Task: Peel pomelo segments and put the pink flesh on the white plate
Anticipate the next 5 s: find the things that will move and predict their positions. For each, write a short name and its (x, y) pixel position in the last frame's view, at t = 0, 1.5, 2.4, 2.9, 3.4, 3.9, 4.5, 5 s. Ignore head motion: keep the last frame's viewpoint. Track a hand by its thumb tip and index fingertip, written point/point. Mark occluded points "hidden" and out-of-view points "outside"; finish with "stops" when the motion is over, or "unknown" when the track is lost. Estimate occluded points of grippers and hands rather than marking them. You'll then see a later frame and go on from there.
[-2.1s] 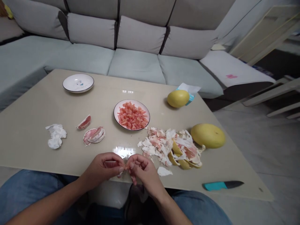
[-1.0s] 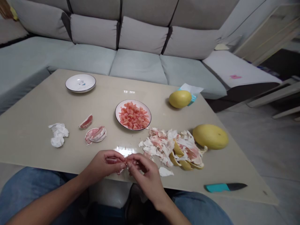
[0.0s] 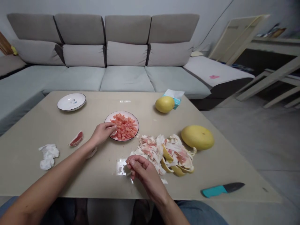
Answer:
small piece of pomelo flesh: (129, 166) (123, 170) (122, 174) (134, 169) (133, 170) (136, 174) (149, 158) (143, 163)
left hand: (118, 127)/(118, 127) (119, 172)/(123, 168) (120, 169)/(122, 171) (128, 170)/(132, 168) (129, 171)/(133, 172) (127, 168)/(129, 172) (143, 162)/(144, 160) (142, 163)/(141, 159)
right hand: (130, 159)/(127, 162) (125, 172)/(123, 170) (123, 172)/(122, 171) (135, 169)/(133, 166) (135, 173)/(133, 168) (135, 171)/(134, 168) (153, 159)/(148, 152) (145, 167)/(142, 158)

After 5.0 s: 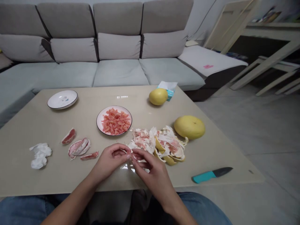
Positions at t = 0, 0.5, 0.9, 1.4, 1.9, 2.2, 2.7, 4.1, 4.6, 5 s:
pink pomelo segment with membrane: (90, 156) (90, 156) (90, 156) (91, 156) (92, 156) (95, 162) (98, 169) (100, 173) (103, 176) (101, 175)
small piece of pomelo flesh: (132, 155) (117, 125) (110, 112) hidden hidden hidden hidden hidden hidden hidden
left hand: (131, 155)/(131, 151) (120, 124)/(118, 124) (112, 109)/(112, 108) (111, 142)/(115, 142) (94, 153)/(92, 157) (103, 166)/(102, 161) (101, 170)/(101, 170) (101, 173)/(102, 175) (101, 178)/(104, 176) (104, 179)/(102, 176)
right hand: (133, 159)/(131, 150) (147, 151)/(140, 146) (148, 150)/(142, 146) (144, 152)/(138, 143) (135, 152)/(129, 144) (119, 161)/(115, 159) (105, 170)/(102, 167) (106, 170)/(102, 171) (109, 173)/(105, 177) (111, 174)/(107, 177)

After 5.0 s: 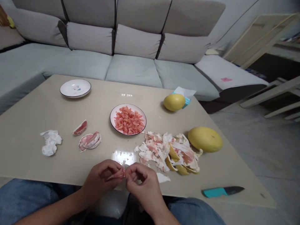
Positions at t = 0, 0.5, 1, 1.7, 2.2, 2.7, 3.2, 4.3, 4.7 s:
pink pomelo segment with membrane: (117, 175) (119, 173) (113, 168) (115, 164) (111, 165) (118, 170) (117, 172) (120, 178) (121, 180)
left hand: (121, 179)/(118, 176) (120, 178)/(113, 175) (111, 167)/(109, 166) (116, 165)/(115, 162) (110, 163)/(109, 164) (116, 164)/(117, 167) (123, 185)/(122, 162) (121, 187)/(127, 164) (120, 186)/(129, 167)
right hand: (129, 176)/(125, 178) (131, 176)/(127, 177) (134, 165)/(130, 164) (129, 167)/(125, 162) (134, 160)/(132, 165) (127, 168)/(125, 162) (126, 170)/(122, 178) (128, 174)/(123, 173) (130, 179)/(123, 181)

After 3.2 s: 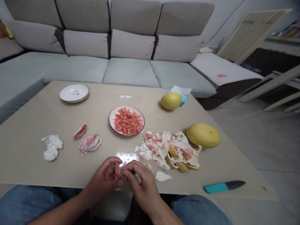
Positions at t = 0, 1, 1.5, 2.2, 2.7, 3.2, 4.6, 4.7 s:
pink pomelo segment with membrane: (118, 172) (121, 177) (122, 179) (121, 184) (124, 176) (120, 179) (120, 183) (119, 183)
left hand: (124, 184)/(122, 162) (122, 187)/(127, 163) (121, 186)/(129, 167) (120, 188)/(124, 179) (119, 186)/(121, 169) (120, 173)/(124, 168) (123, 190)/(126, 182) (121, 190)/(124, 180)
right hand: (125, 170)/(122, 177) (128, 173)/(123, 172) (130, 178)/(124, 181) (129, 179)/(127, 180) (130, 168)/(130, 172) (125, 175)/(129, 177) (130, 171)/(133, 166) (129, 174)/(131, 165)

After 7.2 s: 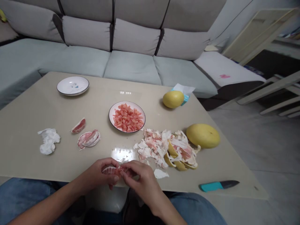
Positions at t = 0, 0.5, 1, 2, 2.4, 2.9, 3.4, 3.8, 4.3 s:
pink pomelo segment with membrane: (113, 171) (113, 170) (112, 170) (111, 172) (109, 163) (104, 159) (108, 168) (110, 170) (108, 162)
left hand: (121, 179)/(121, 172) (121, 178)/(122, 173) (119, 177)/(121, 171) (117, 178)/(119, 172) (116, 165)/(119, 160) (110, 162)/(113, 154) (116, 176)/(118, 164) (118, 178)/(119, 168) (114, 168)/(117, 158)
right hand: (123, 171)/(119, 168) (124, 172)/(120, 170) (120, 171)/(120, 168) (129, 166)/(123, 164) (133, 154)/(130, 150) (139, 121)/(134, 115) (122, 166)/(116, 162) (123, 168)/(119, 170) (141, 133)/(138, 133)

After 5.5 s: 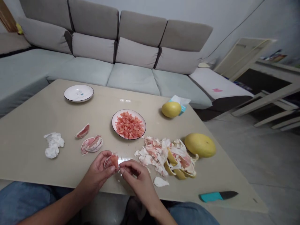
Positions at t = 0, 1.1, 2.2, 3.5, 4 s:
pink pomelo segment with membrane: (112, 163) (115, 169) (117, 170) (116, 169) (117, 173)
left hand: (116, 165)/(112, 155) (121, 173)/(112, 165) (124, 173)/(123, 169) (123, 171)/(122, 161) (120, 168)/(122, 167)
right hand: (121, 169)/(118, 168) (122, 171)/(120, 174) (121, 176)/(122, 180) (123, 168)/(122, 172) (126, 166)/(127, 172)

